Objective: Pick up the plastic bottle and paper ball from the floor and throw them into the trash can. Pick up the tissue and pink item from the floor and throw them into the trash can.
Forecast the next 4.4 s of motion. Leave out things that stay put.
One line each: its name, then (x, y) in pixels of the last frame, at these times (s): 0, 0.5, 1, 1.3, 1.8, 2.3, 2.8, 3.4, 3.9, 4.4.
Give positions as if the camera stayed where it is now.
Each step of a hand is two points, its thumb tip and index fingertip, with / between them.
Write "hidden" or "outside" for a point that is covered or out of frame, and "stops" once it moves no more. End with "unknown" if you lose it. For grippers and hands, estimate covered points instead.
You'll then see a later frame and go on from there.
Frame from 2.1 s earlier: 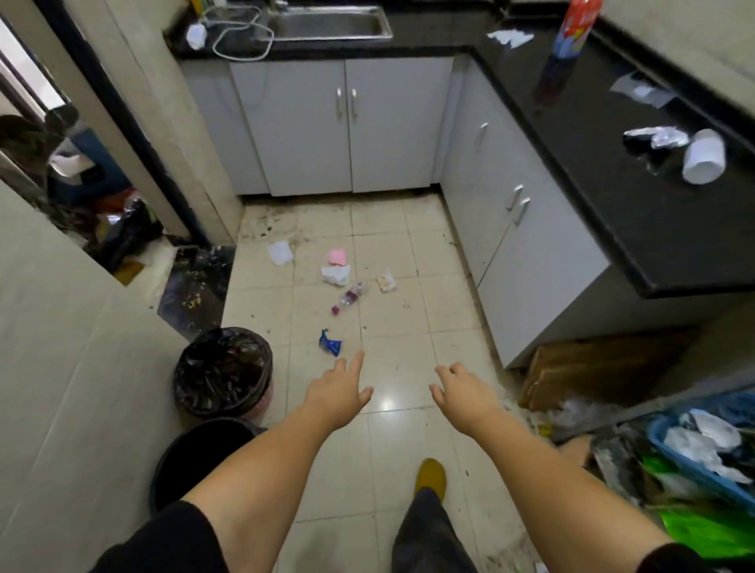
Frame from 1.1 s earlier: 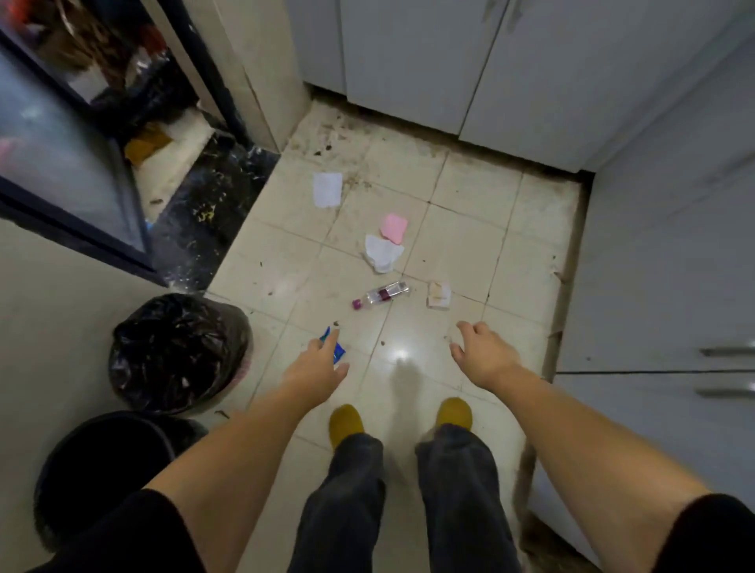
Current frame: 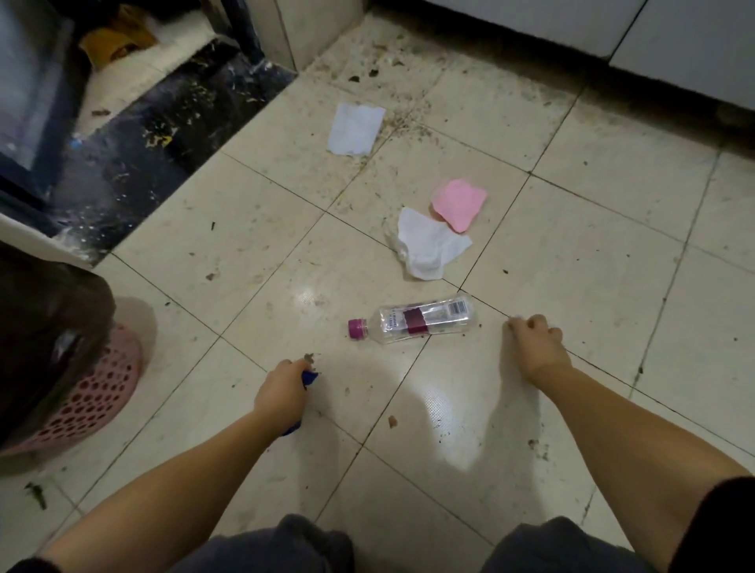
clear plastic bottle with magenta cap: (415, 320) (414, 321) (367, 329) (158, 284) outside outside outside stops
blue wrapper: (306, 380) (356, 342) (295, 358) (81, 383) outside outside outside outside stops
crumpled white paper: (427, 245) (416, 234) (393, 247) (249, 192) outside outside outside (50, 375) stops
left hand: (298, 380)/(309, 369) (376, 349)/(357, 308) (307, 356)/(298, 346) (104, 366)/(91, 370) outside outside outside outside (83, 73)/(100, 44) (343, 151)/(344, 139)
right hand: (526, 342)/(515, 329) (409, 260)/(432, 229) (402, 239)/(407, 248) (224, 191)/(266, 191) outside outside outside outside outside (439, 180)/(456, 159)

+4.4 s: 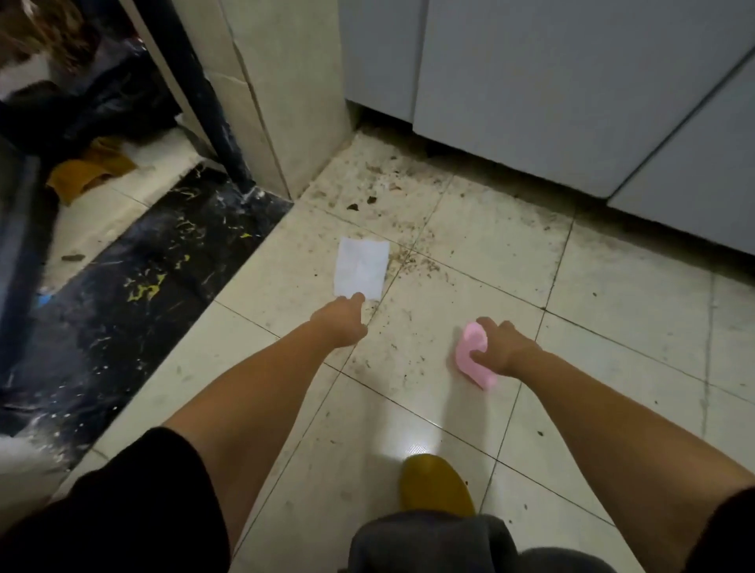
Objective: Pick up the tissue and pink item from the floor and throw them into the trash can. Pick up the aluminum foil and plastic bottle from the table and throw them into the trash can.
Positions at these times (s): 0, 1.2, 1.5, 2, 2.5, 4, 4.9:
pink paper piece: (473, 354) (320, 259) outside hidden hidden hidden hidden
flat white square tissue: (361, 268) (193, 254) outside outside outside stops
left hand: (362, 325)/(358, 302) (151, 287)/(150, 291) outside outside unknown
right hand: (469, 353)/(479, 320) (314, 270)/(313, 272) outside outside outside unknown

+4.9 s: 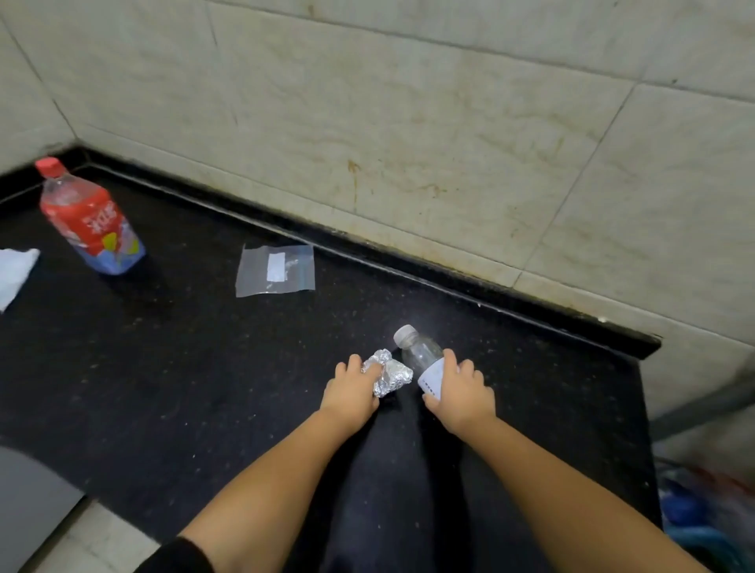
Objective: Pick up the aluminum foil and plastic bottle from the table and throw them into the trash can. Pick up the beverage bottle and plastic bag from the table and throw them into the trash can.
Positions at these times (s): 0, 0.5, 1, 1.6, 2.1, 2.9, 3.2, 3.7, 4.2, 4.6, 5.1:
crumpled aluminum foil: (388, 372) outside hidden hidden outside hidden hidden outside outside hidden hidden
clear plastic bottle with white label: (429, 364) (300, 478) hidden hidden outside hidden outside outside outside hidden hidden
left hand: (371, 395)/(375, 366) outside/(163, 571) unknown
right hand: (425, 393)/(448, 349) (316, 505)/(313, 427) unknown

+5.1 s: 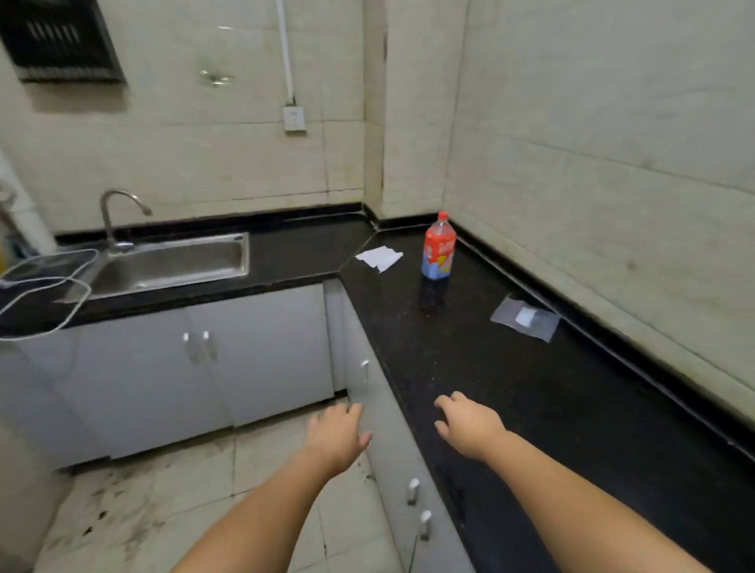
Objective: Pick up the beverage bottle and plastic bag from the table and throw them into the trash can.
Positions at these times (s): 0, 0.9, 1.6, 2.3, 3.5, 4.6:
red-labeled beverage bottle: (439, 248) (439, 248) (415, 243) (339, 221) (81, 364) hidden
clear plastic zip bag: (525, 317) (509, 285) (478, 278) (377, 254) (201, 313) outside
torn white tissue sheet: (380, 258) (380, 258) (380, 258) (373, 252) (168, 323) outside
left hand: (371, 430)/(359, 408) (432, 269)/(417, 254) (422, 248)/(407, 240) (342, 229)/(330, 218) (105, 367)/(54, 377) unknown
right hand: (436, 420)/(439, 404) (483, 309)/(500, 304) (496, 297)/(494, 299) (372, 259)/(387, 255) (183, 325)/(181, 331) outside

